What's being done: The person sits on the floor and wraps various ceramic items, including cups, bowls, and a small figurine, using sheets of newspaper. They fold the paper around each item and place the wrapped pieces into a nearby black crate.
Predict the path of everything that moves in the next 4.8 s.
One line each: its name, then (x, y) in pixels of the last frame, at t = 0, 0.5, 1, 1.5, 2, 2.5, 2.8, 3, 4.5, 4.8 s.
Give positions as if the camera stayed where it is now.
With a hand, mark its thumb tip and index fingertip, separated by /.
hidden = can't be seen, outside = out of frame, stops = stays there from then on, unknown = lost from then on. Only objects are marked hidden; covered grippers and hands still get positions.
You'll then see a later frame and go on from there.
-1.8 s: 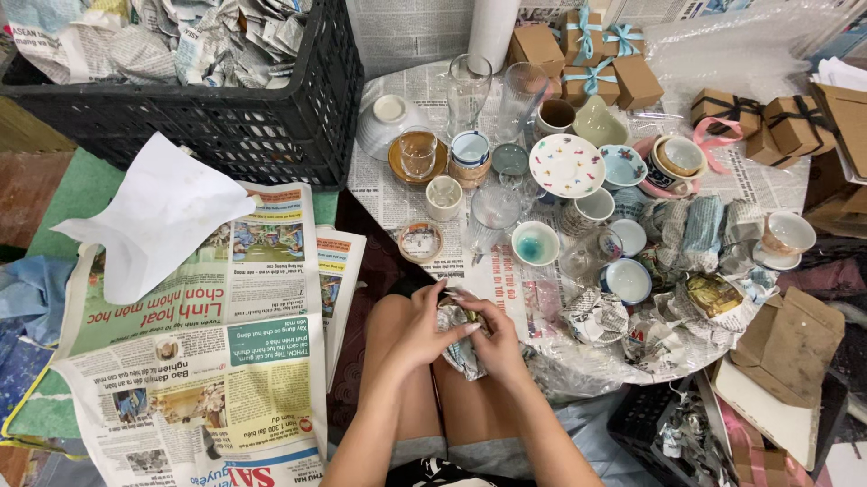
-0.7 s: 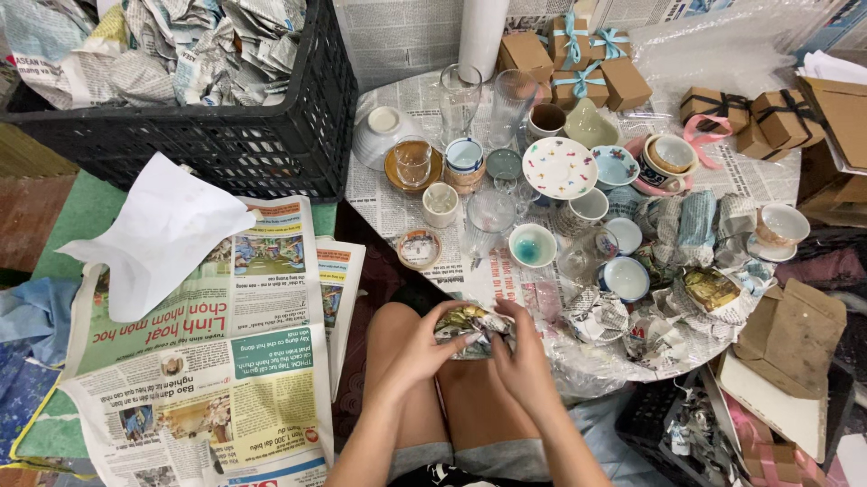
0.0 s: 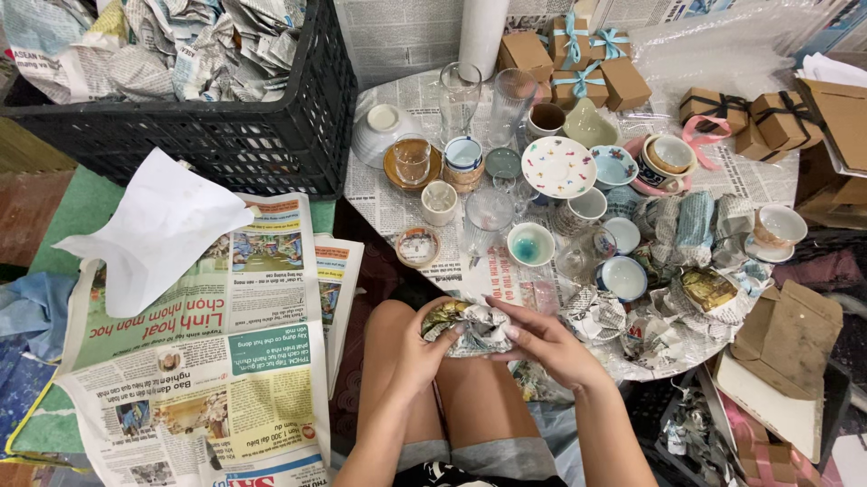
newspaper-wrapped dish with yellow print: (467, 327) (471, 325) (486, 335) (494, 329) (499, 336) (529, 327) (541, 306) (521, 309) (606, 303) (607, 300)
left hand: (461, 328)/(453, 303) (462, 327)/(456, 301) (464, 335)/(470, 309) (485, 324)/(473, 299) (496, 321)/(482, 305) (520, 319)/(519, 299) (544, 317)/(515, 284) (531, 313)/(509, 291) (572, 297)/(555, 286) (578, 302)/(579, 275)
right hand: (509, 328)/(491, 301) (504, 327)/(493, 294) (487, 336)/(483, 312) (514, 309)/(503, 315) (526, 342)/(511, 309) (543, 343)/(541, 323) (550, 332)/(559, 313) (546, 342)/(538, 317) (628, 300)/(626, 295) (620, 301)/(622, 288)

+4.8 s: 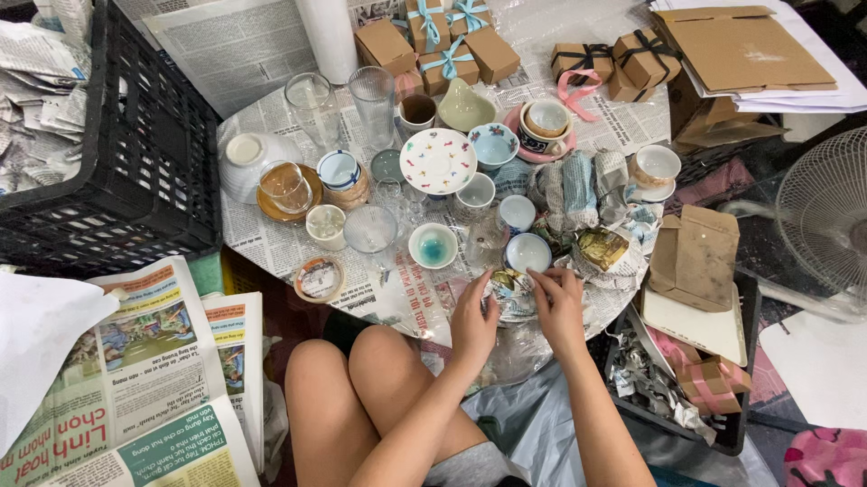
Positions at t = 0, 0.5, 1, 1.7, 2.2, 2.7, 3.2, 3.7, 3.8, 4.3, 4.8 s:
newspaper sheet with blue headline: hidden hidden hidden hidden hidden (64, 110) (22, 131) (211, 200) (231, 202) (108, 244) (251, 329)
left hand: (493, 297)/(487, 270) (494, 295)/(490, 273) (514, 318)/(497, 283) (216, 348)/(207, 324) (23, 179)/(18, 180) (42, 174)/(38, 173) (12, 173)/outside (19, 167)/outside (24, 169)/outside (68, 255)/(84, 235) (202, 330)/(222, 320)
right hand: (531, 285)/(530, 273) (514, 310)/(514, 301) (524, 316)/(523, 289) (308, 301)/(296, 269) (49, 200)/(22, 162) (84, 144)/(97, 131) (64, 135)/(76, 106) (234, 219)/(240, 203) (249, 216)/(260, 199) (85, 137)/(94, 90) (273, 331)/(263, 289)

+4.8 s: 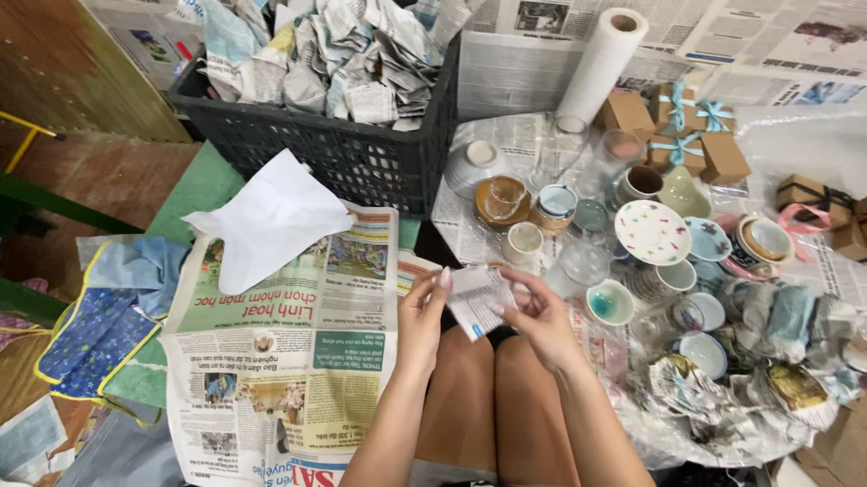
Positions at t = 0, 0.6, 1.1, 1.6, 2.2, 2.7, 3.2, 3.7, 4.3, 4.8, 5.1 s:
newspaper sheet with blue headline: (477, 299) (533, 354) (543, 366) (534, 362) (559, 367) (508, 388) (486, 393) (497, 396) (509, 396) stops
small clear shot glass: (524, 238) (524, 238) (524, 238) (524, 238) (524, 238) (524, 238) (524, 238) (524, 238) (524, 238) (527, 241) (502, 271)
left hand: (444, 281)/(453, 280) (519, 351)/(525, 345) (519, 370)/(527, 359) (481, 346)/(484, 340) (468, 340)/(464, 330) (457, 329)/(448, 326) (439, 338)/(433, 338) (451, 336)/(445, 325) (522, 269)/(529, 250) (528, 249)/(529, 233) (503, 269)/(499, 260)
right hand: (497, 310)/(500, 273) (553, 378)/(570, 378) (585, 378)/(587, 361) (581, 387)/(598, 364) (664, 362)/(672, 355) (581, 348)/(599, 331) (522, 397)/(528, 356) (557, 382)/(578, 361) (578, 382)/(591, 369) (569, 377)/(579, 367) (570, 377)/(578, 362)

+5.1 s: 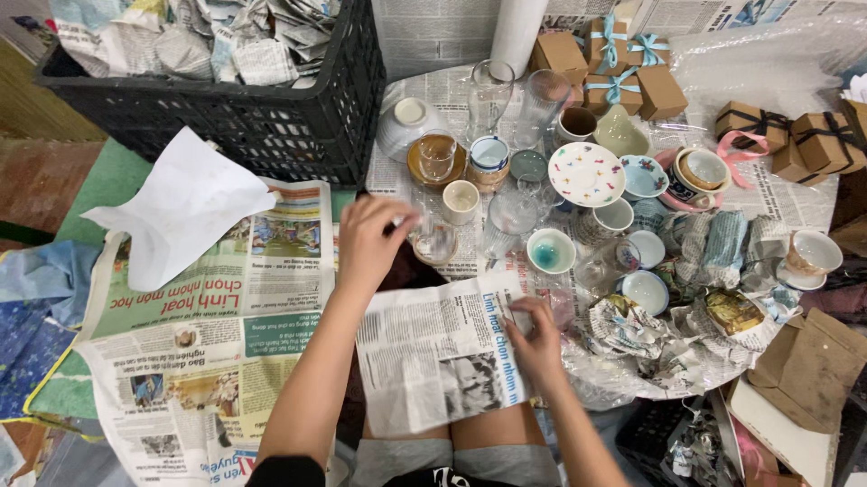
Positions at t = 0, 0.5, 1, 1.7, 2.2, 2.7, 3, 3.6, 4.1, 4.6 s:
newspaper sheet with blue headline: (442, 352) (423, 338) (426, 337) (453, 350) (455, 355) (448, 353) (437, 354) (437, 339) (441, 339) (433, 350)
small clear shot glass: (417, 226) (427, 325) (441, 333) (450, 356) (443, 363) (452, 365) (457, 385) hidden hidden hidden
left hand: (416, 223)/(411, 214) (426, 324)/(427, 316) (398, 304)/(369, 280) (430, 388)/(402, 355) (466, 444)/(479, 408) (453, 445)/(448, 399) (451, 427)/(448, 409) (455, 382)/(449, 366) (438, 401)/(437, 375) (442, 385)/(443, 353)
right hand: (505, 325)/(510, 309) (457, 304)/(457, 283) (454, 346)/(450, 318) (459, 370)/(450, 342) (460, 372)/(451, 347) (456, 383)/(455, 356) (463, 396)/(464, 372) (476, 419)/(477, 378) (495, 382)/(490, 369) (470, 419)/(469, 383)

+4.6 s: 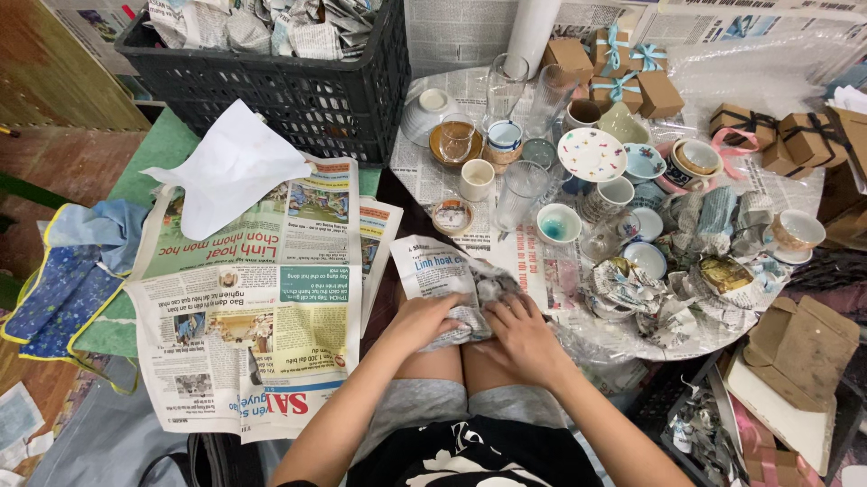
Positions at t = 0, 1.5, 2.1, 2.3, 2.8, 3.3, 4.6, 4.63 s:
newspaper sheet with blue headline: (454, 289) (469, 283) (476, 285) (475, 288) (477, 286) (476, 281) (483, 304) (481, 309)
left hand: (460, 324)/(462, 298) (451, 334)/(456, 308) (453, 320)/(456, 293) (455, 316)/(456, 290) (457, 308)/(456, 283) (457, 292)/(453, 271) (526, 315)/(490, 279) (522, 314)/(491, 283)
right hand: (487, 345)/(487, 313) (486, 327)/(484, 306) (487, 321)/(483, 290) (488, 320)/(487, 290) (492, 310)/(490, 281) (488, 286)/(493, 261) (527, 292)/(515, 278) (525, 292)/(512, 281)

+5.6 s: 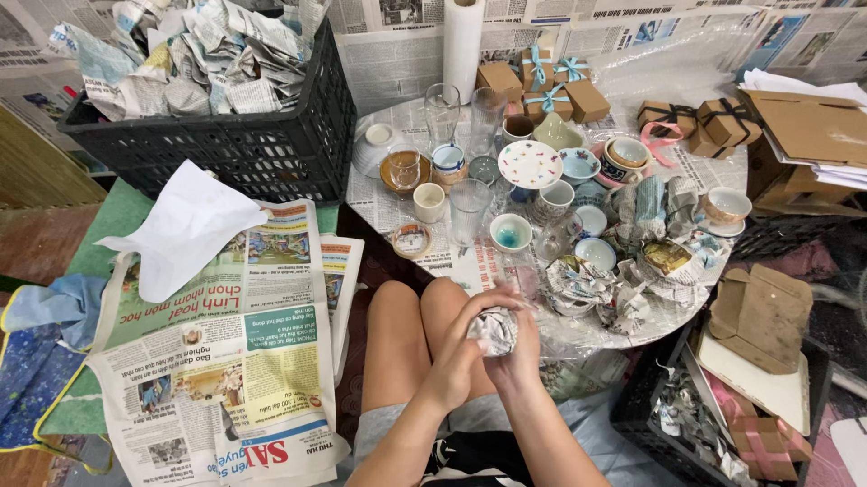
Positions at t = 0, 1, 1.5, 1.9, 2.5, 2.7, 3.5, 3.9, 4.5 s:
newspaper sheet with blue headline: (493, 330) (481, 313) (525, 264) (538, 242) (679, 202) (674, 193) (669, 196) stops
left hand: (484, 346)/(512, 313) (462, 286)/(467, 310) (556, 268)/(534, 231) (558, 236)/(548, 235) (671, 222)/(665, 209) (663, 217)/(658, 206) (654, 230)/(645, 202) (629, 225)/(628, 199) (375, 165)/(376, 149)
right hand: (517, 298)/(505, 285) (510, 289)/(494, 296) (544, 285)/(523, 288) (553, 291)/(567, 267) (673, 240)/(693, 229) (675, 211)/(692, 207) (677, 211)/(693, 201) (653, 188)/(671, 170) (407, 157)/(405, 126)

